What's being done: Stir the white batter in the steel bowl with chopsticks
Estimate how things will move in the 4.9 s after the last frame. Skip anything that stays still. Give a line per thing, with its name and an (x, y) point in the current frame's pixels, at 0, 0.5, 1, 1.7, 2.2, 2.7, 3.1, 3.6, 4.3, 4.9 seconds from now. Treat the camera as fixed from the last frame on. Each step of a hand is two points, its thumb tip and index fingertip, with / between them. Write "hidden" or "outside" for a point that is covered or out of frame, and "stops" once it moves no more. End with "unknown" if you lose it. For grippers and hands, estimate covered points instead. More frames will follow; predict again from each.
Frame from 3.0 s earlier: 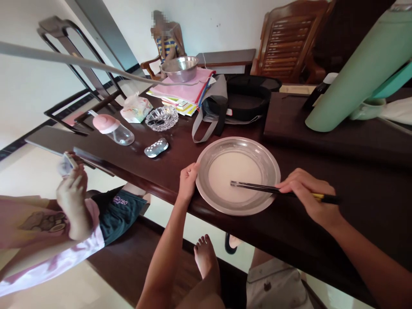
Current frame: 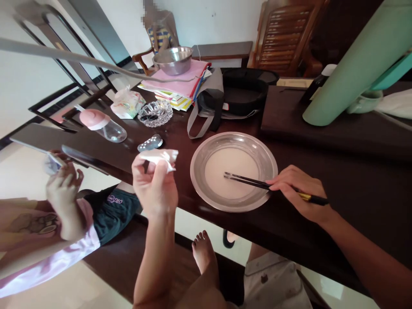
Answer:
black chopsticks with gold bands: (276, 188) (282, 177) (276, 187) (275, 186) (290, 179) (274, 183) (285, 177) (278, 187) (272, 185) (277, 186)
crumpled white tissue: (160, 159) (191, 155) (190, 153) hidden hidden hidden hidden hidden hidden hidden
left hand: (168, 161)/(157, 162) (194, 157)/(192, 156) (196, 158)/(195, 157) (192, 155)/(189, 168) (193, 155)/(191, 173) (195, 159)/(191, 172) stops
right hand: (281, 181)/(274, 188) (284, 176)/(276, 183) (284, 178)/(276, 187) (286, 178)/(278, 188) (291, 172)/(282, 182) (283, 177)/(275, 185) (289, 174)/(279, 182) (285, 178)/(277, 187) (281, 181)/(274, 189) (286, 177)/(278, 187)

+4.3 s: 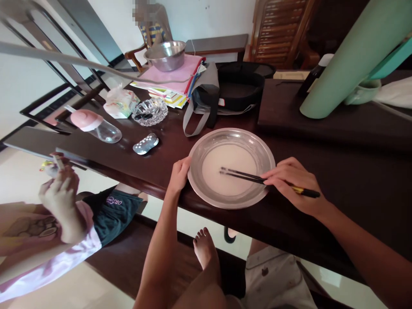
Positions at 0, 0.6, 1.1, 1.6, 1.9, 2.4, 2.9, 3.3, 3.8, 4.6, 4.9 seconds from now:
black chopsticks with gold bands: (270, 181) (275, 182) (286, 174) (270, 183) (272, 184) (285, 174) (268, 181) (275, 175) (278, 184) (278, 174) (279, 175)
right hand: (279, 177)/(272, 184) (283, 172)/(276, 183) (285, 169)/(277, 179) (278, 177)/(271, 185) (280, 176)/(273, 185) (283, 171)/(275, 179) (276, 177)/(269, 184) (280, 175)/(272, 182) stops

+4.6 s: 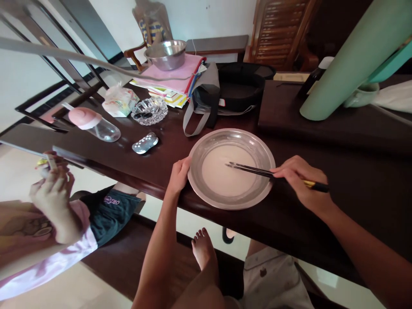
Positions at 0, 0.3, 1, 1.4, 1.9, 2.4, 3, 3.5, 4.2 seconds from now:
black chopsticks with gold bands: (278, 175) (279, 176) (286, 179) (276, 185) (280, 176) (270, 185) (275, 185) (281, 176) (281, 178)

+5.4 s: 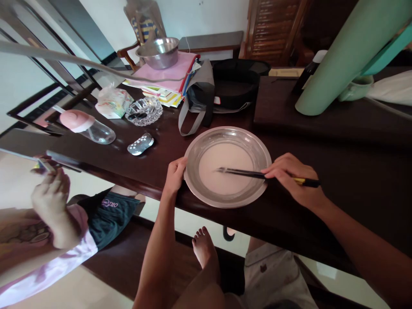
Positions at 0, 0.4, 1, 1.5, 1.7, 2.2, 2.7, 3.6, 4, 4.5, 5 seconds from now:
black chopsticks with gold bands: (269, 176) (277, 171) (275, 170) (273, 183) (280, 170) (269, 180) (277, 171) (270, 174) (280, 171) (268, 179) (283, 175)
right hand: (276, 171)/(269, 181) (280, 166)/(272, 177) (278, 168)/(271, 178) (280, 170)/(272, 183) (284, 165)/(274, 176) (281, 169)/(272, 181) (284, 165)/(275, 176) (279, 169)/(272, 179) (284, 166)/(276, 178) (280, 170)/(272, 181) (285, 166)/(275, 179)

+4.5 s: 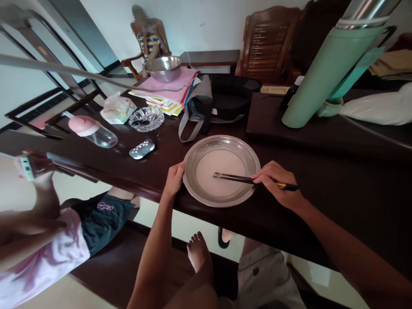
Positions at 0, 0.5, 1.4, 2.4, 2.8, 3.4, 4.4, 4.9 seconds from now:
black chopsticks with gold bands: (256, 181) (268, 177) (263, 174) (269, 175) (269, 179) (269, 179) (265, 180) (262, 174)

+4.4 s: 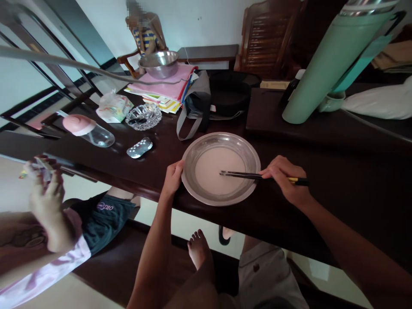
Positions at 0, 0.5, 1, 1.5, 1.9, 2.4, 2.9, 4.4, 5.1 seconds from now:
black chopsticks with gold bands: (265, 177) (261, 171) (261, 179) (264, 171) (269, 174) (256, 178) (270, 175) (249, 180) (254, 177)
right hand: (267, 168)/(260, 178) (265, 168)/(259, 177) (267, 169)/(261, 180) (267, 168)/(260, 177) (270, 167)/(263, 178) (263, 173)/(259, 181) (271, 167)/(263, 177) (256, 179)/(253, 183) (260, 177)/(267, 171)

